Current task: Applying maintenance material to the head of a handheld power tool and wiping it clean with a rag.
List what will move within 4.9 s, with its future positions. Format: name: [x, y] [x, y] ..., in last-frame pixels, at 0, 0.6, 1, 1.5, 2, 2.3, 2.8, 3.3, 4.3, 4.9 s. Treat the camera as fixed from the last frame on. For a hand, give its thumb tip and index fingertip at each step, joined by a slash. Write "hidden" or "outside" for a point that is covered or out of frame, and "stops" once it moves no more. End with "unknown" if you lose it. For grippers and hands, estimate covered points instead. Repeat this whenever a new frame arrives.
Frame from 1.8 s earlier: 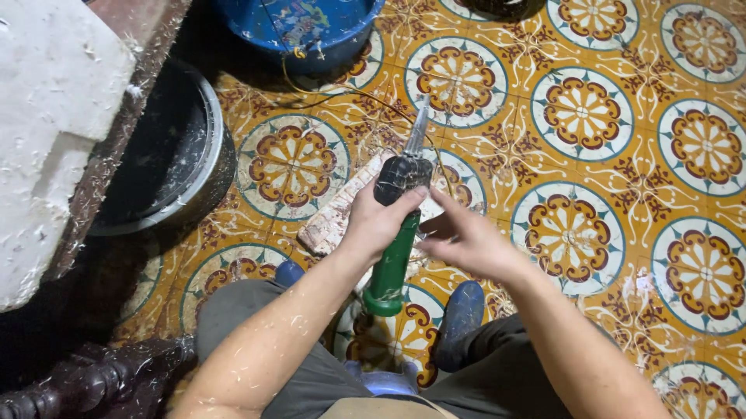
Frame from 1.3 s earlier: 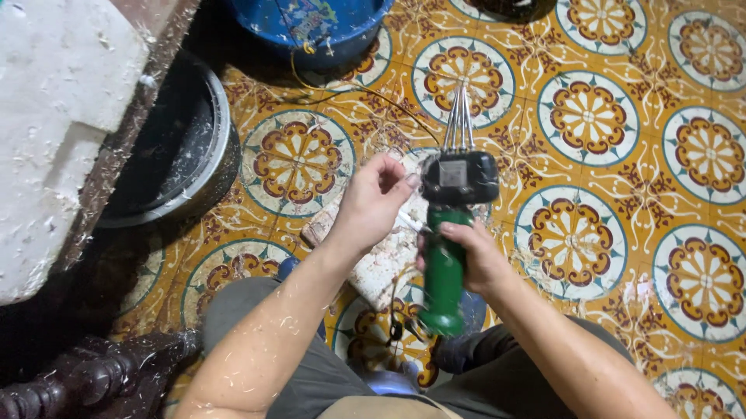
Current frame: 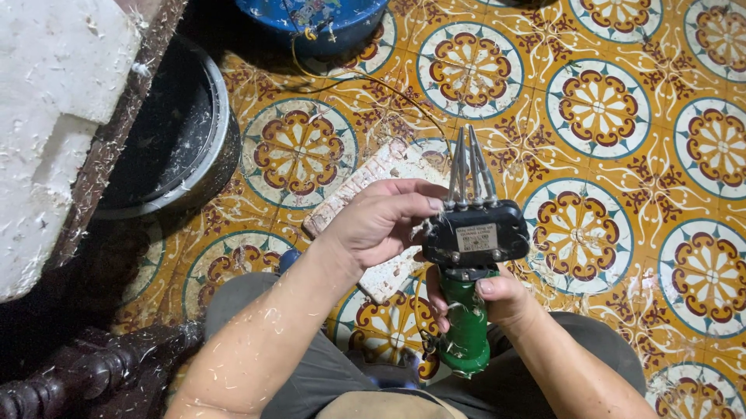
green and black power tool with metal prongs: [472, 247] [464, 240] [470, 237] [486, 232] [470, 237] [464, 242] [465, 249] [469, 233] [464, 232] [459, 242]
left hand: [433, 206]/[445, 194] [428, 191]/[433, 190] [424, 183]/[437, 183] [419, 177]/[430, 175] [451, 206]/[444, 174] [442, 202]/[447, 189] [438, 212]/[446, 196] [435, 179]/[441, 172] [414, 176]/[420, 174] [429, 201]/[422, 194]
right hand: [486, 286]/[428, 262] [458, 274]/[432, 254] [466, 273]/[434, 246] [490, 268]/[432, 243] [461, 269]/[439, 239] [445, 274]/[441, 243] [443, 282]/[436, 259] [461, 267]/[439, 239] [460, 270]/[433, 249] [440, 276]/[437, 250]

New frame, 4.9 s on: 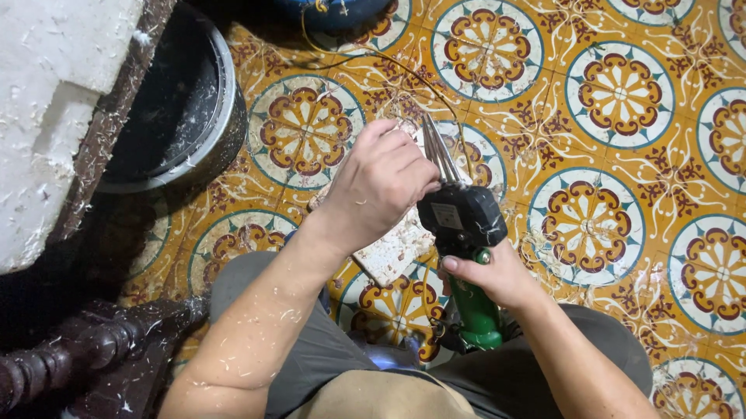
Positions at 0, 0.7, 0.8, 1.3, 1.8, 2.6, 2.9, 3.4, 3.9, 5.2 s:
green and black power tool with metal prongs: [465, 230] [465, 227] [465, 223] [462, 216] [459, 217] [460, 224] [469, 226] [472, 225] [482, 221] [472, 232]
left hand: [436, 186]/[430, 178] [435, 188]/[428, 180] [432, 182]/[428, 178] [429, 179]/[425, 178] [424, 181]/[421, 174] [432, 183]/[420, 181] [436, 175]/[427, 178] [456, 184]/[435, 176] [439, 175]/[443, 174] [448, 191]/[444, 182]
right hand: [445, 264]/[442, 238] [446, 262]/[443, 232] [446, 261]/[442, 240] [446, 254]/[439, 250] [440, 254]/[434, 249] [439, 259]/[433, 233] [458, 264]/[438, 238] [459, 265]/[439, 234] [471, 255]/[450, 227] [443, 260]/[445, 231]

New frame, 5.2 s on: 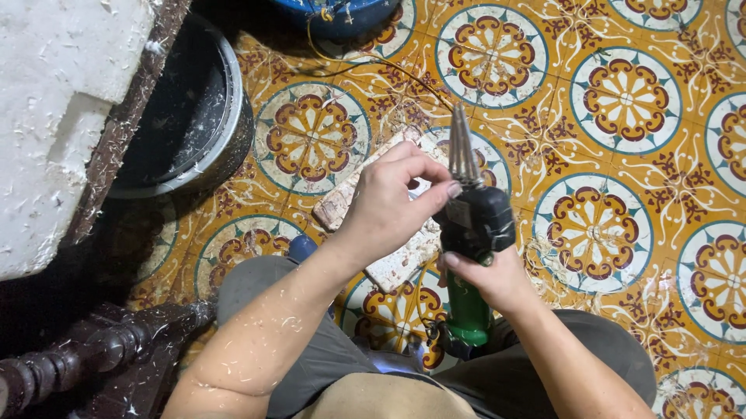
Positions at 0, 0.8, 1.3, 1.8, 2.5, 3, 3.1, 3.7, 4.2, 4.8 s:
left hand: [449, 189]/[445, 180] [432, 180]/[446, 175] [442, 191]/[431, 189] [433, 177]/[441, 170] [442, 187]/[435, 185] [442, 187]/[440, 181] [440, 191]/[431, 188] [423, 184]/[427, 178] [442, 184]/[432, 184] [444, 192]/[440, 181]
right hand: [446, 258]/[448, 230] [464, 260]/[456, 227] [447, 264]/[448, 233] [454, 259]/[451, 239] [452, 261]/[450, 240] [444, 261]/[450, 235] [441, 265]/[447, 240] [452, 256]/[454, 236] [442, 260]/[447, 238] [444, 261]/[449, 233]

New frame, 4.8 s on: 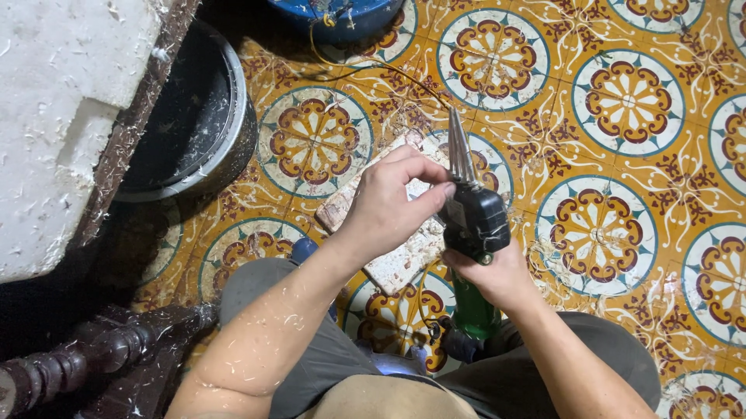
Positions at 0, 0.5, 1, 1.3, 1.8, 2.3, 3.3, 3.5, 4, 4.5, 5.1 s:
green and black power tool with metal prongs: [474, 228] [474, 234] [481, 229] [479, 232] [481, 233] [479, 233] [487, 222] [491, 223] [471, 224] [468, 218] [473, 217]
left hand: [446, 191]/[443, 181] [444, 189]/[433, 187] [440, 188]/[433, 184] [452, 191]/[445, 183] [445, 186]/[439, 180] [447, 190]/[444, 182] [436, 173]/[430, 176] [429, 176]/[415, 186] [450, 197]/[451, 190] [434, 198]/[445, 187] [445, 198]/[450, 185]
right hand: [447, 260]/[452, 233] [443, 264]/[447, 236] [450, 262]/[450, 236] [448, 261]/[453, 228] [447, 262]/[450, 236] [448, 261]/[451, 234] [473, 258]/[450, 230] [476, 258]/[454, 229] [445, 246]/[478, 209] [453, 237]/[492, 198] [454, 236]/[496, 198]

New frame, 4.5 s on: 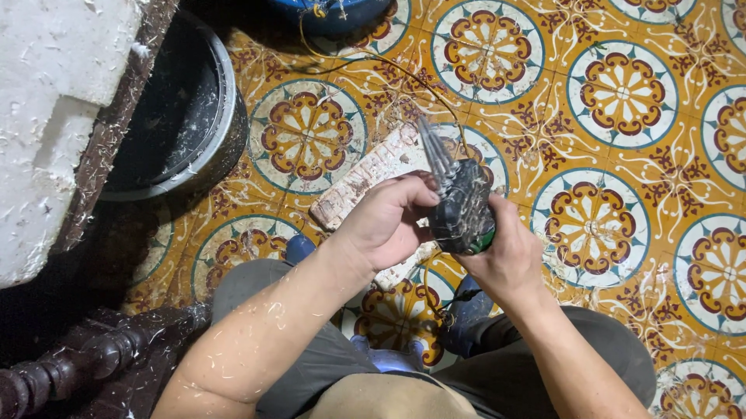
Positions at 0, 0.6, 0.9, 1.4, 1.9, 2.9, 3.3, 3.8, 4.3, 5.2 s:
left hand: [429, 197]/[440, 185] [440, 197]/[445, 183] [429, 201]/[447, 183] [430, 200]/[437, 182] [435, 199]/[447, 184] [432, 196]/[432, 181] [440, 192]/[442, 185] [432, 200]/[437, 182] [437, 208]/[445, 190] [462, 205]/[455, 192]
right hand: [448, 236]/[488, 196] [450, 235]/[493, 196] [449, 232]/[486, 196] [450, 232]/[488, 196] [449, 230]/[491, 195] [454, 229]/[493, 191] [455, 226]/[496, 192] [453, 229]/[493, 193] [452, 235]/[487, 199] [447, 247]/[476, 206]

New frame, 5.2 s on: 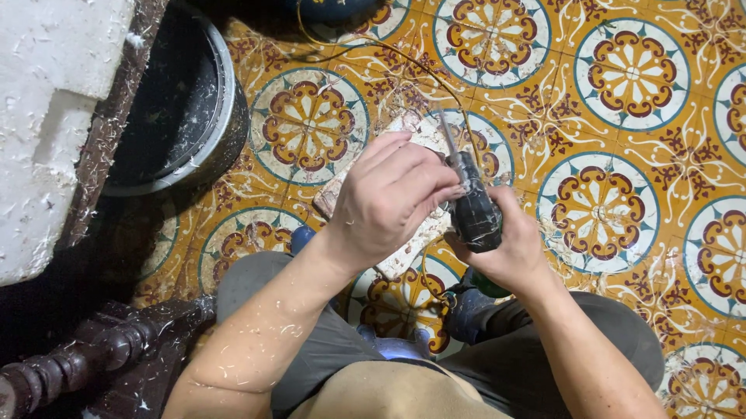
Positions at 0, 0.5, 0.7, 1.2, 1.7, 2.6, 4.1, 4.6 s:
green and black power tool with metal prongs: [476, 213] [470, 198] [458, 199] [453, 199] [453, 196] [457, 193] stops
left hand: [458, 194]/[449, 181] [437, 183]/[431, 174] [423, 184]/[422, 165] [417, 188]/[407, 187] [416, 187]/[424, 176] [425, 169]/[439, 157] [421, 150]/[424, 148] [428, 168]/[426, 166]
right hand: [449, 238]/[477, 195] [462, 220]/[500, 179] [467, 223]/[491, 180] [465, 224]/[488, 181] [461, 225]/[489, 180] [449, 226]/[486, 182] [444, 230]/[477, 189] [448, 228]/[485, 182]

